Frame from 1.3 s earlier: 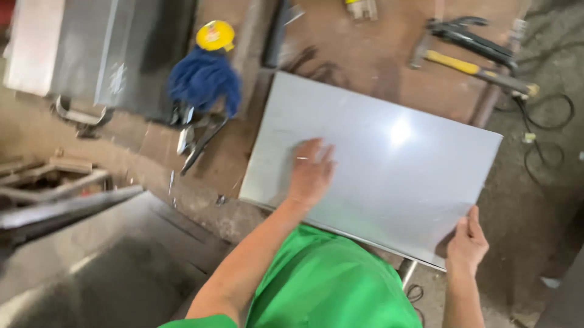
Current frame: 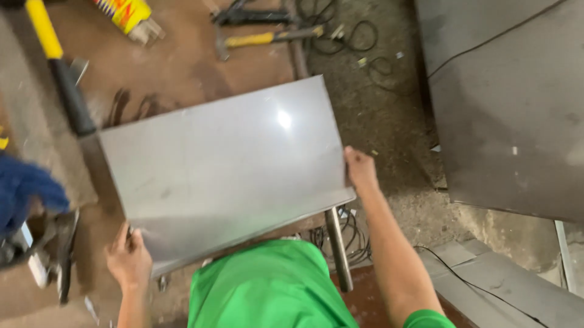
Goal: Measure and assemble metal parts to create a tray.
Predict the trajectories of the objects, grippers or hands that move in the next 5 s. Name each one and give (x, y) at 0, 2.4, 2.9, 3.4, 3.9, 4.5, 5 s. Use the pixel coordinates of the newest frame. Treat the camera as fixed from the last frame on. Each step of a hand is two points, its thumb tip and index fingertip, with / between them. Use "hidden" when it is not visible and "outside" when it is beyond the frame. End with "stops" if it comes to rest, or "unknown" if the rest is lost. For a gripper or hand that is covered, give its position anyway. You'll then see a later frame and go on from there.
rectangular stainless steel sheet: (228, 173) (231, 158) (230, 157) (226, 176) (237, 170) stops
right hand: (347, 150)/(346, 154) (344, 142)/(335, 154) (344, 142)/(337, 152) (329, 149)/(344, 135) (321, 146)/(341, 133) (341, 139)/(337, 145) (343, 168)/(348, 161)

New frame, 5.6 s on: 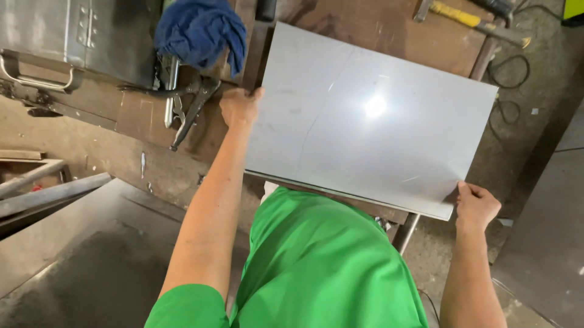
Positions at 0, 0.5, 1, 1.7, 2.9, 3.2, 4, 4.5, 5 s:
rectangular stainless steel sheet: (367, 118) (365, 123) (366, 123) (365, 128) (364, 126) (365, 125) (369, 123) (378, 111) (386, 109)
left hand: (262, 92)/(250, 103) (261, 91)/(249, 105) (261, 92)/(251, 107) (262, 94)/(249, 104) (385, 60)/(384, 50) (386, 58)/(385, 49) (385, 59)/(385, 50) (380, 66)/(373, 47) (282, 38)/(270, 32)
right hand: (461, 184)/(462, 188) (462, 184)/(464, 188) (461, 185)/(462, 187) (459, 187)/(461, 188) (475, 141)/(474, 145) (476, 145)/(474, 150) (480, 136)/(476, 144) (460, 102)/(485, 90) (491, 100)/(498, 97)

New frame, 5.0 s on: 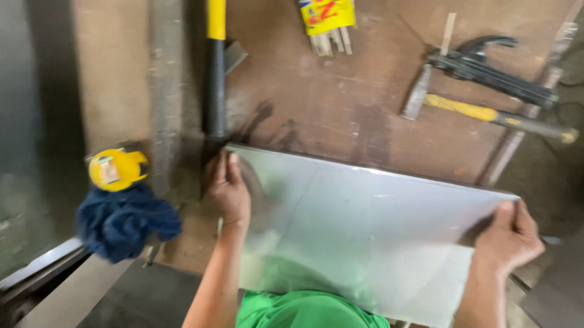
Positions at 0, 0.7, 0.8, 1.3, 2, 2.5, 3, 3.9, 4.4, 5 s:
rectangular stainless steel sheet: (358, 239) (316, 236) (314, 232) (318, 231) (342, 239) (351, 241) (347, 236) (338, 234) (338, 234) (335, 247)
left hand: (230, 158)/(217, 151) (224, 161)/(220, 154) (223, 161)/(220, 152) (223, 156)/(218, 148) (228, 155)/(221, 150) (227, 157)/(220, 151) (227, 156)/(220, 149) (243, 220)/(227, 207) (193, 260)/(191, 259) (206, 298)/(204, 290)
right hand: (505, 203)/(517, 197) (505, 210)/(511, 206) (504, 211)/(508, 208) (513, 207)/(508, 206) (510, 205)/(510, 209) (511, 205)/(509, 210) (513, 203)/(507, 209) outside outside outside/(408, 324)

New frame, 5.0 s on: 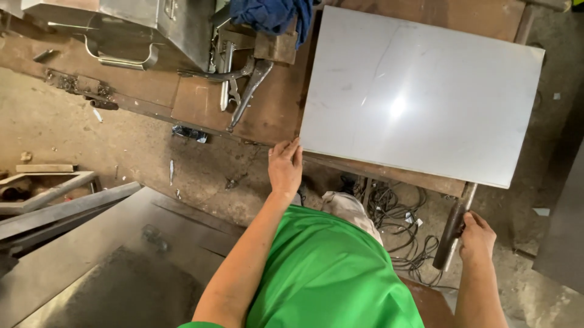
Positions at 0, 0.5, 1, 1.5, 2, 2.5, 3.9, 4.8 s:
rectangular stainless steel sheet: (415, 98) (411, 99) (414, 97) (414, 98) (409, 100) (410, 97) (403, 108) (411, 96)
left hand: (298, 147)/(297, 139) (296, 147)/(293, 143) (291, 147)/(289, 144) (288, 150)/(283, 147) (285, 150)/(281, 148) (292, 147)/(288, 145) (290, 145)/(284, 144) (495, 107)/(495, 61)
right hand: (468, 214)/(467, 212) (486, 208)/(477, 210) (509, 186)/(505, 182) (505, 186)/(504, 187) (505, 185)/(499, 185) (506, 185)/(500, 185) (494, 189)/(489, 185) outside

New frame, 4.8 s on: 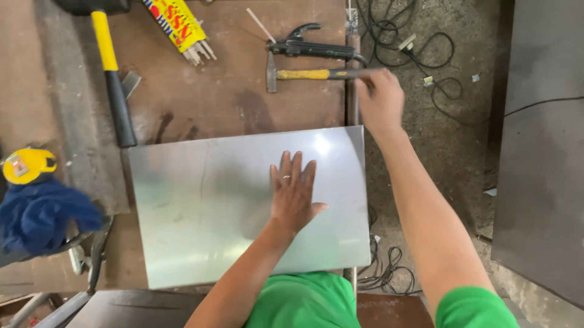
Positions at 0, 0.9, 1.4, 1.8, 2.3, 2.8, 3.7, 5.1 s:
black welding electrode holder: (312, 49) (500, 136) outside outside outside outside (351, 327) (350, 324)
left hand: (325, 206)/(310, 162) (352, 196)/(351, 146) (346, 268)/(372, 240) (349, 283)/(372, 244) (354, 275)/(370, 242) stops
right hand: (359, 83)/(362, 78) (472, 166)/(493, 161) outside outside outside outside outside outside

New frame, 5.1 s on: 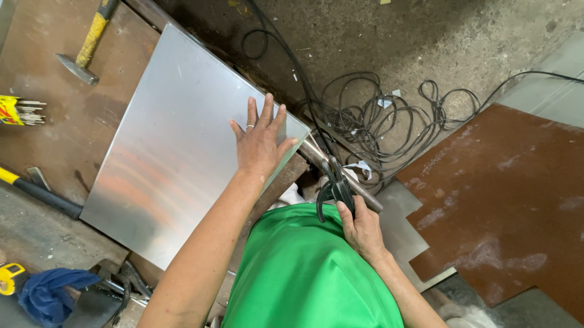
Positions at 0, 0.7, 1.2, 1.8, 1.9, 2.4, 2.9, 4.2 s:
black welding electrode holder: (340, 190) (340, 190) (345, 192) (343, 191) (344, 191) (390, 202) (516, 165) outside
left hand: (297, 144)/(284, 107) (287, 145)/(277, 107) (295, 143)/(283, 107) (297, 144)/(284, 107) (297, 144)/(284, 107) (295, 145)/(283, 109) (297, 145)/(285, 107) (296, 139)/(246, 84)
right hand: (340, 205)/(346, 202) (339, 205)/(346, 196) (343, 206)/(349, 202) (341, 206)/(348, 202) (342, 206)/(349, 202) (387, 215)/(392, 216) (503, 174)/(484, 166) outside

